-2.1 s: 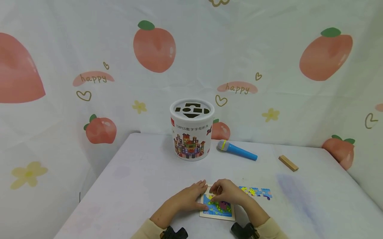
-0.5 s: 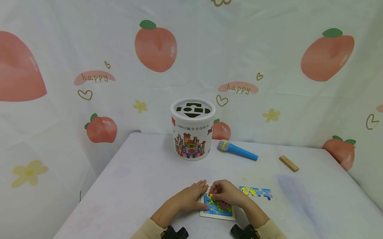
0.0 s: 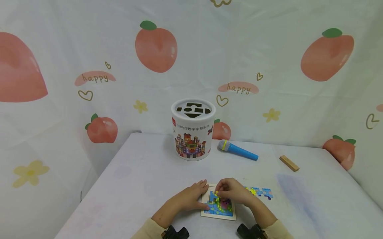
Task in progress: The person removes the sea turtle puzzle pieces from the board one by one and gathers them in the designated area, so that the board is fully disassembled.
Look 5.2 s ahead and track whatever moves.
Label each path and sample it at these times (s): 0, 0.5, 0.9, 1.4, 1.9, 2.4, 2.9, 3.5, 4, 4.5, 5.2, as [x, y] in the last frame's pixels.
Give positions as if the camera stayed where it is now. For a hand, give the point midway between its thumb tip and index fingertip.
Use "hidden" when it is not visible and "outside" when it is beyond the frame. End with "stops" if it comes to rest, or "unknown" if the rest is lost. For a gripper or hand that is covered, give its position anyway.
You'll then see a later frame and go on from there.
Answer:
blue and yellow edge puzzle piece: [214, 197] [228, 196] [237, 198] [244, 200] [245, 202] [246, 202] [246, 202] [246, 202] [246, 202] hidden hidden
right hand: [214, 195] [228, 195] [238, 197] [245, 199] [246, 201] [247, 203] [248, 203] [247, 206] [246, 205] [239, 201] [219, 198]

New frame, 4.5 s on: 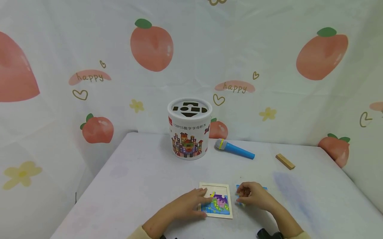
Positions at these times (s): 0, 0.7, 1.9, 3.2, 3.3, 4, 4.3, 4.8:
green, yellow and purple puzzle piece: [216, 199] [216, 199] [215, 197] [218, 196] [220, 197] [236, 197] [242, 197] [251, 197]
left hand: [210, 211] [210, 219] stops
right hand: [236, 200] [216, 197] [212, 198] [218, 193] [220, 193] [236, 193] [242, 193] [253, 195]

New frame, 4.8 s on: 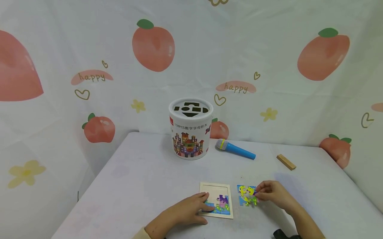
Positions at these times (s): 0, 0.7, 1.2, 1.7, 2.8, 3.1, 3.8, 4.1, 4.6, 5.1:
right hand: [254, 195] [256, 201] [257, 201] [256, 206] [255, 207] [255, 207] [236, 200] [226, 197] [220, 197] [221, 198]

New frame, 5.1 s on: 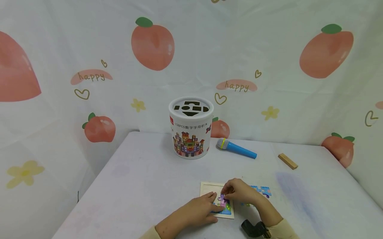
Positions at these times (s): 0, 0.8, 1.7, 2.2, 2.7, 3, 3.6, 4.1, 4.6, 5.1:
purple and blue edge puzzle piece: [224, 198] [224, 197] [232, 196] [244, 194] [257, 195] [263, 197] [269, 200] stops
right hand: [222, 198] [224, 199] [231, 197] [244, 195] [257, 197] [264, 198] [271, 201] [272, 202] stops

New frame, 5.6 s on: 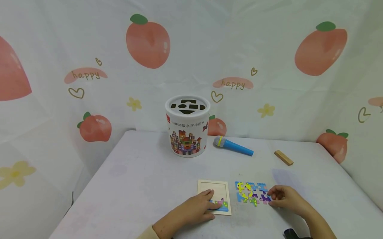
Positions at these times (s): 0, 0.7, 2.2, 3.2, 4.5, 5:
blue corner puzzle piece: hidden hidden [205, 205] [204, 204] [208, 203] [213, 203]
left hand: [218, 215] [216, 211] [202, 200] [202, 200] unknown
right hand: [267, 202] [263, 197] [204, 200] [202, 204] [206, 198] [213, 200]

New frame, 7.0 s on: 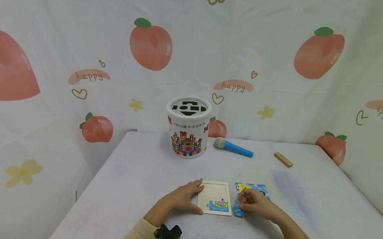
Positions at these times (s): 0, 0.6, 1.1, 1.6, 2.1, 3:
right hand: [237, 206] [242, 208] [244, 209] [245, 209] [245, 217] [244, 216]

